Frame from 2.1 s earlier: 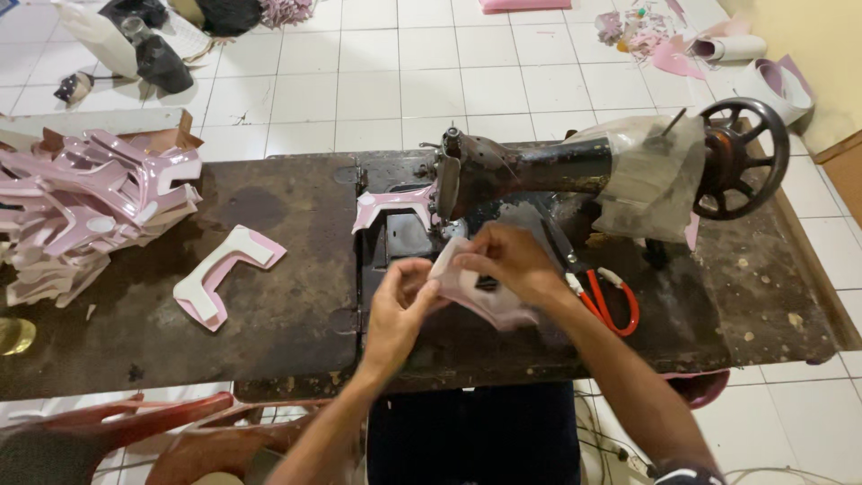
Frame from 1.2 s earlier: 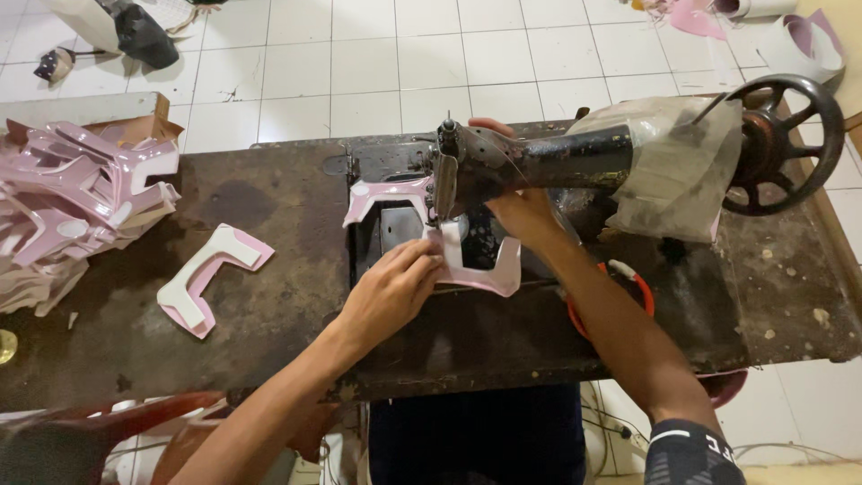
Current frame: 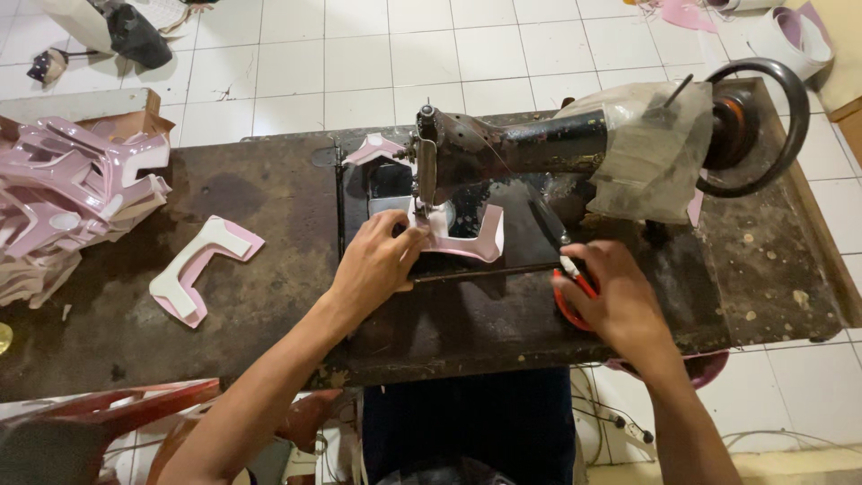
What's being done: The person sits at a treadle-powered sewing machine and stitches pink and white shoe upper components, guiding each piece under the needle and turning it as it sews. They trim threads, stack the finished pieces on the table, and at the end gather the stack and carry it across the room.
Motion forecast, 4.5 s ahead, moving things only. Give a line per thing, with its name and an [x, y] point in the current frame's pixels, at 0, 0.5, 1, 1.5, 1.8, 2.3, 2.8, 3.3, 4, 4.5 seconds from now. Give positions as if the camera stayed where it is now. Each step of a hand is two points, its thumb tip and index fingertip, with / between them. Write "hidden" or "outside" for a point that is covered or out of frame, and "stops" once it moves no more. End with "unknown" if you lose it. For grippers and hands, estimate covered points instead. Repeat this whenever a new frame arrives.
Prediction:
pink and white shoe upper piece: [455, 242] [450, 234] [450, 234] [450, 234] [450, 234] [450, 234] [450, 234] [450, 234] [470, 224] [461, 207]
pink and white shoe upper piece with strap: [376, 148] [359, 143] [333, 143] [302, 143] [243, 225] [99, 183] [92, 185] stops
red-handled scissors: [571, 263] [560, 252] [507, 234] [559, 252] [585, 258] stops
left hand: [420, 245]/[420, 230] [413, 163]/[412, 166] [425, 159]/[421, 130] [321, 126]/[329, 139] [275, 217]/[285, 223] [114, 238]/[123, 238] [107, 235]/[119, 237] [236, 242]/[223, 237] [436, 243]/[445, 224] [444, 234]/[448, 208]
right hand: [557, 282]/[570, 245] [549, 275]/[560, 232] [484, 255]/[528, 243] [546, 270]/[558, 231] [338, 290]/[328, 240] [130, 194]/[132, 167] [123, 199]/[127, 183] [463, 253]/[468, 238] [538, 264]/[552, 227] [459, 224]/[454, 213]

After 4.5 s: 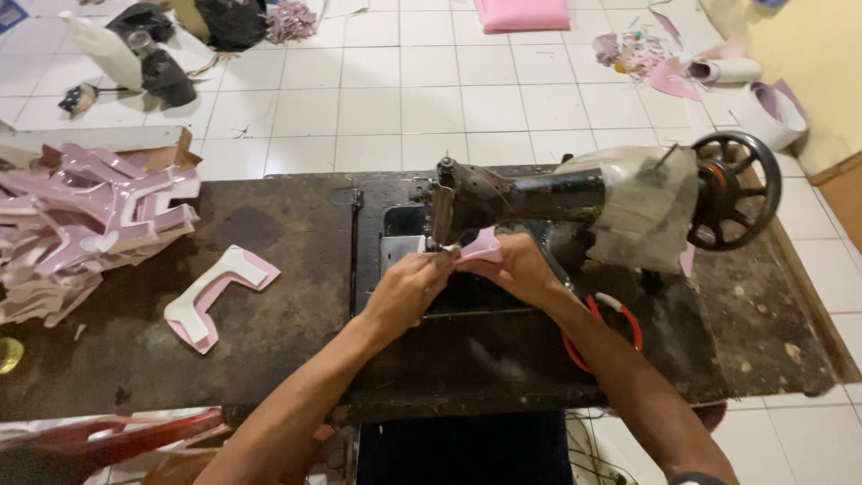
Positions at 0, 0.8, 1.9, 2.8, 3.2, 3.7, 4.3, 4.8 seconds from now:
pink and white shoe upper piece: [467, 252] [472, 262] [461, 279] [446, 284] [444, 277] stops
left hand: [449, 276]/[455, 252] [469, 276]/[466, 264] [457, 314]/[463, 287] [430, 302]/[435, 284] [425, 291]/[429, 274] [438, 317]/[441, 298] [426, 307]/[443, 281] [424, 292]/[441, 272]
right hand: [464, 268]/[460, 257] [471, 275]/[470, 264] [483, 241]/[471, 240] [470, 242]/[480, 257] [459, 293]/[489, 287] [467, 317]/[468, 308] [468, 306]/[463, 290] [468, 298]/[460, 285]

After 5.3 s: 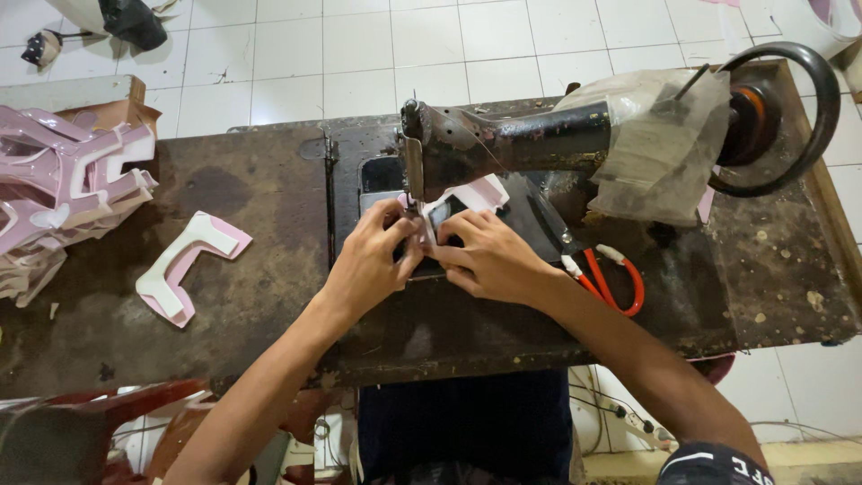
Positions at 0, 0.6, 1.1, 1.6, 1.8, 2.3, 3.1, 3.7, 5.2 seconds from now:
pink and white shoe upper piece: [442, 209] [434, 204] [394, 181] [374, 234] [375, 231] [368, 197] [358, 183] [367, 184] [367, 184]
pink and white strap: hidden hidden hidden hidden hidden hidden hidden [705, 202] [410, 308]
pink and white strap: [704, 205] [704, 205] [704, 205] [704, 205] [704, 205] [704, 205] [704, 205] [703, 202] [415, 341]
left hand: [418, 242]/[414, 226] [410, 222]/[406, 193] [408, 232]/[393, 202] [427, 246]/[413, 237] [428, 240]/[408, 218] [414, 224]/[393, 196] [407, 211]/[396, 201] [496, 268]/[497, 264] [419, 306]/[412, 308]
right hand: [448, 276]/[433, 258] [461, 179]/[456, 154] [460, 185]/[455, 192] [455, 184]/[448, 184] [454, 190]/[454, 190] [454, 197]/[469, 206] [776, 56]/[786, 41] [716, 184]/[733, 179] [415, 311]/[419, 298]

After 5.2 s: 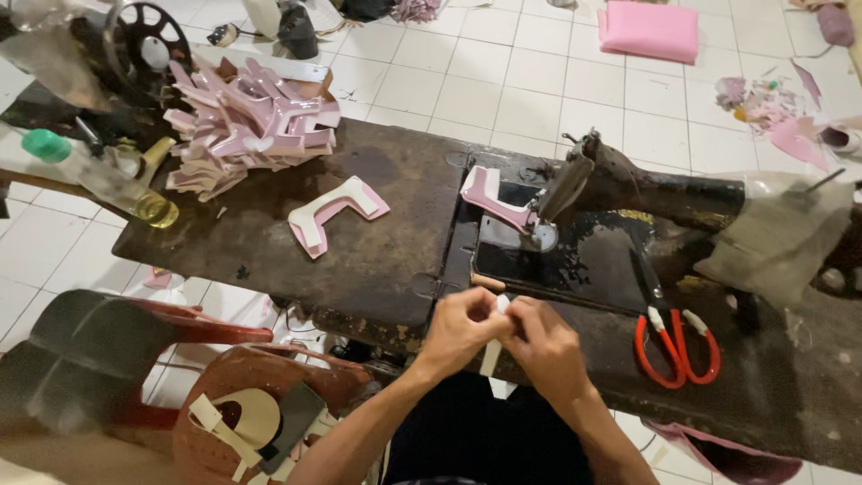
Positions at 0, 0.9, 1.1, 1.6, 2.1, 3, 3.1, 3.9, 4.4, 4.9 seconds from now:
pink and white shoe upper piece: [496, 202] [490, 194] [500, 202] [512, 227] [506, 239] [512, 231] [512, 231] [510, 225] [509, 224] [498, 222]
pink and white strap: [498, 317] [588, 232] hidden hidden hidden [539, 262] [541, 261] [530, 251] stops
pink and white strap: [493, 348] [583, 314] stops
left hand: [505, 319]/[495, 320] [516, 233]/[511, 225] [506, 221]/[501, 211] [527, 256]/[510, 234] [529, 250]/[515, 242] [513, 282]/[520, 265] [513, 282]/[517, 265] [513, 277]/[534, 253] [511, 275]/[533, 248] [498, 262]/[518, 248]
right hand: [503, 321]/[514, 308] [603, 240]/[591, 239] [593, 176]/[574, 181] [598, 223]/[592, 201] [594, 226]/[598, 241] [546, 262]/[546, 267] [540, 259]/[543, 261] [636, 260]/[656, 260] outside [560, 226]/[559, 218]

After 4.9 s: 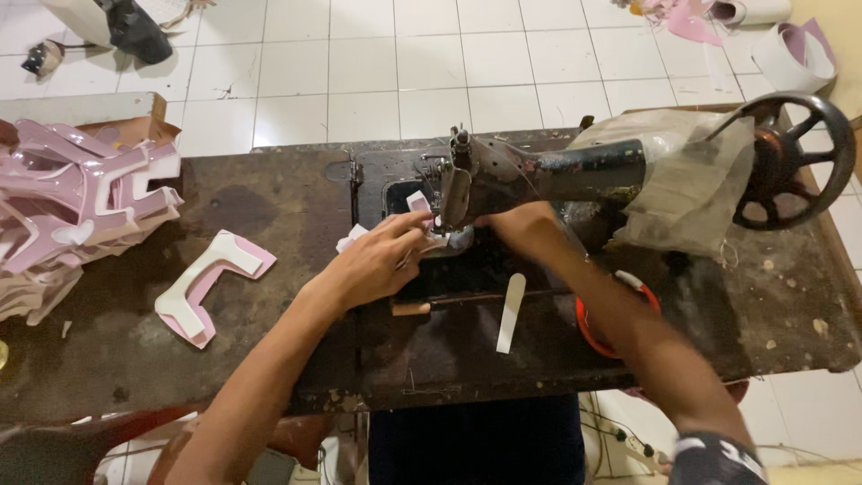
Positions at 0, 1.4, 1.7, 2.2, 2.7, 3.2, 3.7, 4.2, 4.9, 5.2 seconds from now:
pink and white shoe upper piece: [397, 226] [466, 263] [476, 252] [457, 241] [417, 185] [388, 224] [430, 257] [461, 268] [464, 263] [460, 271]
pink and white strap: [438, 242] [497, 286] [507, 268] [482, 246] [461, 228] [466, 248] [471, 270] [477, 293] [488, 291] [484, 302]
left hand: [414, 265]/[431, 244] [421, 248]/[415, 225] [427, 253]/[418, 231] [438, 269]/[422, 235] [420, 245]/[425, 213] [421, 263]/[420, 230] [475, 290]/[444, 256] [428, 240]/[408, 230] [428, 239]/[407, 249] [423, 254]/[403, 265]
right hand: [471, 201]/[467, 193] [482, 210]/[475, 200] [486, 212]/[481, 211] [485, 221]/[487, 224] [485, 214]/[486, 220] [485, 219]/[481, 228] [635, 215]/[624, 213] [809, 125]/[834, 109] [481, 223]/[470, 222] [789, 142]/[799, 140]

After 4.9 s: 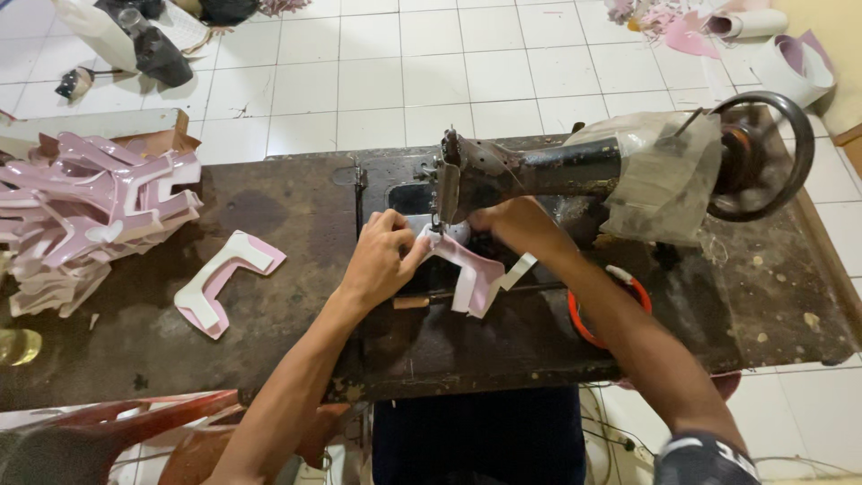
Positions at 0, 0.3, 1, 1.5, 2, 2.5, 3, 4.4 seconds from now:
pink and white shoe upper piece: [462, 263] [458, 270] [415, 271] [390, 246] [395, 234] [395, 237] [391, 228] [397, 209]
pink and white strap: [485, 290] [481, 300] [440, 291] [437, 261] hidden hidden hidden hidden
pink and white strap: [519, 269] [519, 269] [519, 269] [517, 261] [477, 228] stops
left hand: [428, 241]/[409, 252] [423, 255]/[404, 266] [383, 259]/[365, 247] [443, 269]/[433, 254] [439, 275]/[433, 266] [438, 280]/[430, 272] [433, 278]/[443, 243] [423, 268]/[428, 247]
right hand: [480, 227]/[469, 227] [758, 142]/[769, 141] [648, 228]/[649, 215] [530, 280]/[530, 251] [467, 235]/[470, 242] [465, 243]/[472, 248] [533, 235]/[539, 229] [480, 245]/[499, 241]

